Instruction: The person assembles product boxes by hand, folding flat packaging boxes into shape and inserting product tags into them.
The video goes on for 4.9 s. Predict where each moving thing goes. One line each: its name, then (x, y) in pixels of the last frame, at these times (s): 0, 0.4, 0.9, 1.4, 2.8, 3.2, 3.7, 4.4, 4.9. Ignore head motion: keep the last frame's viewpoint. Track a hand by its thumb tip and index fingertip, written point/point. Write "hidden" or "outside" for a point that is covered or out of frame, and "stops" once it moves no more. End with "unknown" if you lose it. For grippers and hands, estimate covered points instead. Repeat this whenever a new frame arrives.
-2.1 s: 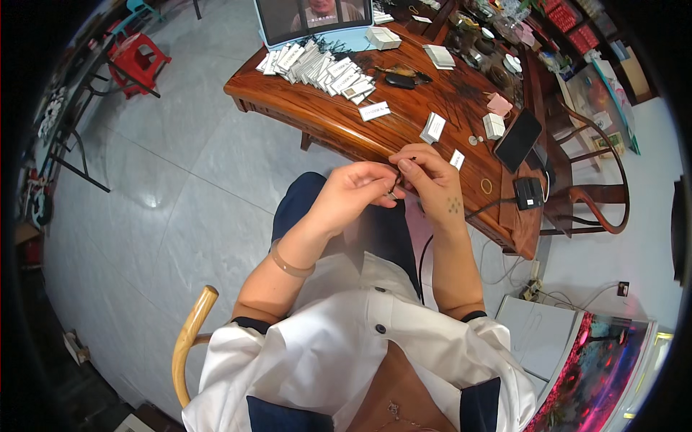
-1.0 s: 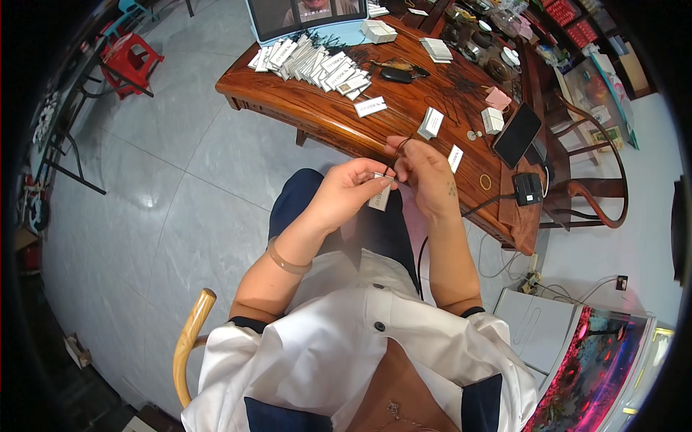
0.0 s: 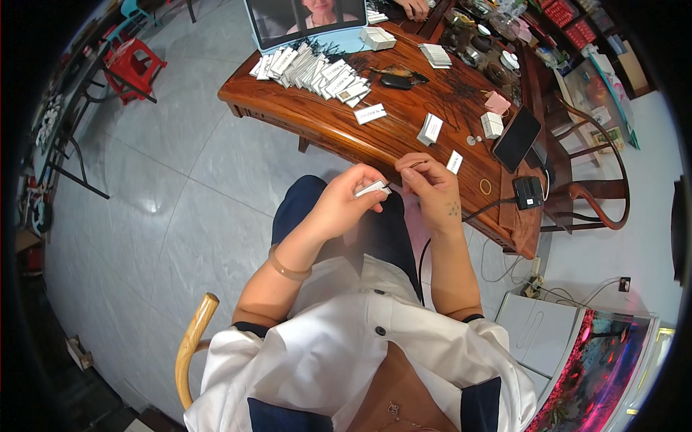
white paper tag: (371, 189) (373, 181) (376, 172) (379, 163) (371, 114) stops
white paper tag: hidden hidden hidden hidden (434, 123) (386, 175) (375, 175) stops
white paper tag: (454, 162) (454, 162) (454, 162) (454, 162) (454, 162) (454, 162) (454, 162) (416, 172) (387, 180)
black tag string: (394, 180) (400, 175) (397, 182) (380, 136) hidden hidden hidden hidden hidden
left hand: (384, 193)/(383, 184) (387, 189)/(396, 192) (388, 189)/(395, 191) (386, 140)/(387, 132) (386, 162)/(389, 155) (383, 156)/(394, 156) (376, 165)/(387, 170) (375, 162)/(387, 166) (382, 171)/(395, 172)
right hand: (402, 172)/(401, 171) (396, 178)/(391, 174) (410, 171)/(400, 169) (427, 136)/(426, 124) (427, 136)/(442, 111) (388, 187)/(390, 152) (414, 183)/(428, 155) (454, 180)/(458, 171) (392, 201)/(395, 190)

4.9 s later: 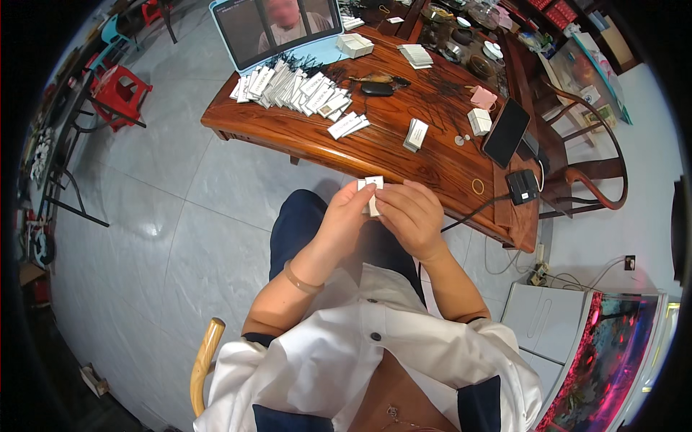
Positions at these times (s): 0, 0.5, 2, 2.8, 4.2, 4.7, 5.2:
white paper tag: (362, 187) (351, 190) (363, 197) (371, 205) (365, 192) (355, 191) (344, 187)
white paper tag: (374, 194) (378, 197) (383, 201) (371, 212) (369, 195) hidden hidden
left hand: (370, 184)/(383, 184) (377, 189)/(368, 183) (384, 209)/(384, 188) (375, 196)/(386, 204) (370, 192)/(378, 198) (372, 197)/(367, 194) (372, 193)/(358, 181)
right hand: (382, 214)/(384, 203) (380, 216)/(384, 198) (379, 224)/(387, 184) (374, 222)/(378, 185) (436, 152)/(439, 141) (463, 132)/(467, 134) (411, 200)/(413, 194)

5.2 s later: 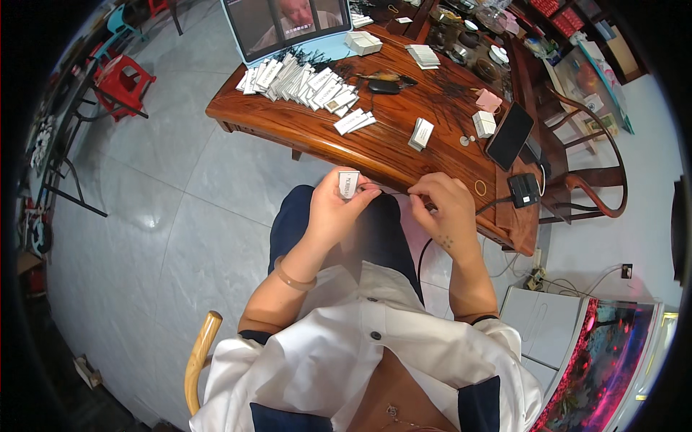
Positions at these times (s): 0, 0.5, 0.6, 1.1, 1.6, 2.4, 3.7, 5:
white paper tag: (348, 184) (336, 181) (342, 183) (348, 188) (362, 184) (364, 181) (365, 184) (366, 192)
black tag string: (396, 191) (392, 191) (390, 194) (378, 191) (368, 185) hidden (378, 178) (383, 191)
right hand: (415, 199)/(417, 192) (421, 201)/(422, 191) (411, 201)/(411, 182) (384, 202)/(387, 196) (370, 190)/(378, 188) (370, 187)/(376, 185) (389, 172)/(390, 170) (380, 194)/(379, 179)

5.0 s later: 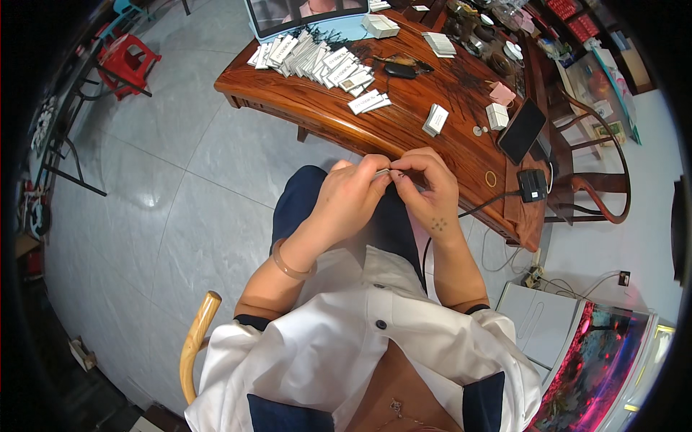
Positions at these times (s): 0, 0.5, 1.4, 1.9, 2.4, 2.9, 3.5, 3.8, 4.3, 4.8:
white paper tag: (381, 173) (372, 180) (380, 187) (382, 187) hidden hidden hidden hidden hidden hidden
black tag string: (398, 173) (399, 177) (424, 169) (397, 181) (396, 187) (410, 180) (395, 200) (402, 210) (403, 191) (411, 179)
left hand: (389, 179)/(385, 168) (384, 180)/(387, 176) (395, 189)/(391, 183) (395, 189)/(389, 187) (393, 196)/(392, 183) (386, 190)/(394, 187) (392, 192)/(398, 190) (396, 207)/(401, 207) (394, 189)/(399, 188) (397, 187)/(403, 184)
right hand: (395, 176)/(395, 160) (402, 177)/(393, 167) (452, 153)/(436, 146) (406, 176)/(398, 170) (404, 189)/(404, 186) (419, 183)/(423, 173) (402, 203)/(407, 196) (403, 215)/(410, 202) (402, 197)/(413, 189) (421, 172)/(426, 167)

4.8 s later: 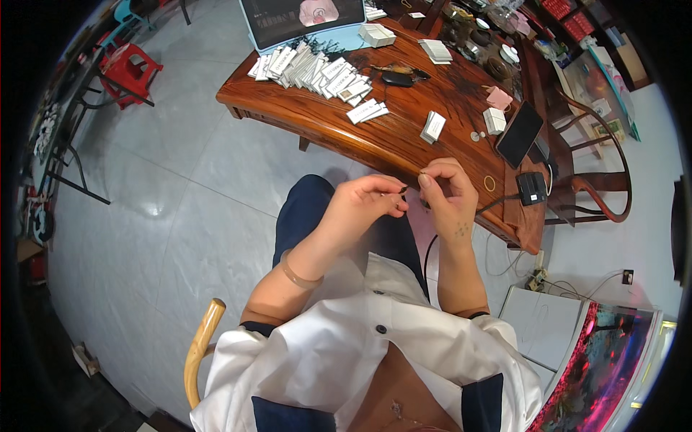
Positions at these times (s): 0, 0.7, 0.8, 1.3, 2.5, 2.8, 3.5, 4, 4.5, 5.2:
white paper tag: hidden hidden hidden hidden (378, 237) (387, 236) (396, 216) (402, 203) (418, 202) (398, 151)
black tag string: (409, 187) (406, 188) (407, 188) (410, 197) hidden hidden hidden (411, 200) (445, 192) (407, 130)
left hand: (395, 195)/(401, 192) (397, 197)/(401, 192) (397, 198)/(400, 194) (400, 203)/(402, 201) (393, 217)/(397, 210) (397, 213)/(407, 218) (401, 216)/(407, 217) (398, 206)/(404, 200) (406, 203)/(408, 201) (391, 153)/(390, 144)
right hand: (419, 179)/(424, 174) (418, 180)/(418, 174) (421, 180)/(418, 176) (430, 181)/(429, 175) (411, 202)/(406, 191) (413, 205)/(403, 197) (429, 194)/(417, 189) (422, 191)/(418, 180) (427, 194)/(422, 187) (427, 145)/(420, 126)

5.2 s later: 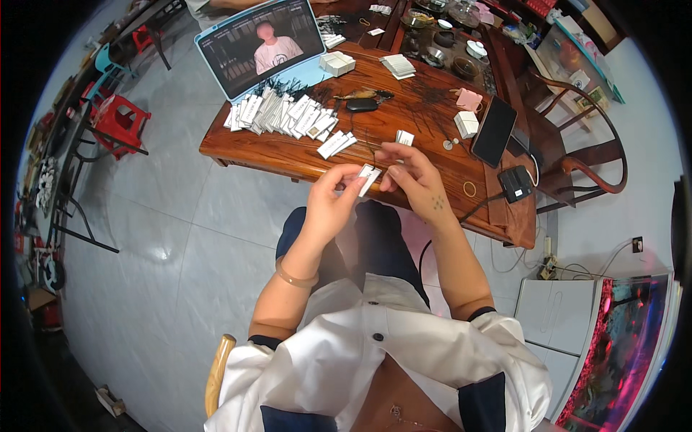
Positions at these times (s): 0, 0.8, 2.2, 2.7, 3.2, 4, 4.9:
white paper tag: (367, 178) (353, 163) hidden (334, 138) stops
white paper tag: (371, 181) (355, 166) hidden hidden hidden hidden hidden
thick stack of white tags: (466, 124) (466, 124) (466, 124) (462, 123) (412, 138) (381, 195) (364, 196)
left hand: (363, 180)/(362, 172) (348, 167)/(348, 160) (388, 155)/(387, 146) (387, 155)/(384, 152) (396, 158)/(388, 121) (378, 191)/(377, 165) (361, 183)/(368, 177)
right hand: (395, 167)/(386, 149) (404, 163)/(405, 148) (419, 153)/(430, 131) (461, 123)/(471, 111) (430, 139)/(427, 120) (396, 204)/(398, 183) (454, 172)/(463, 163)

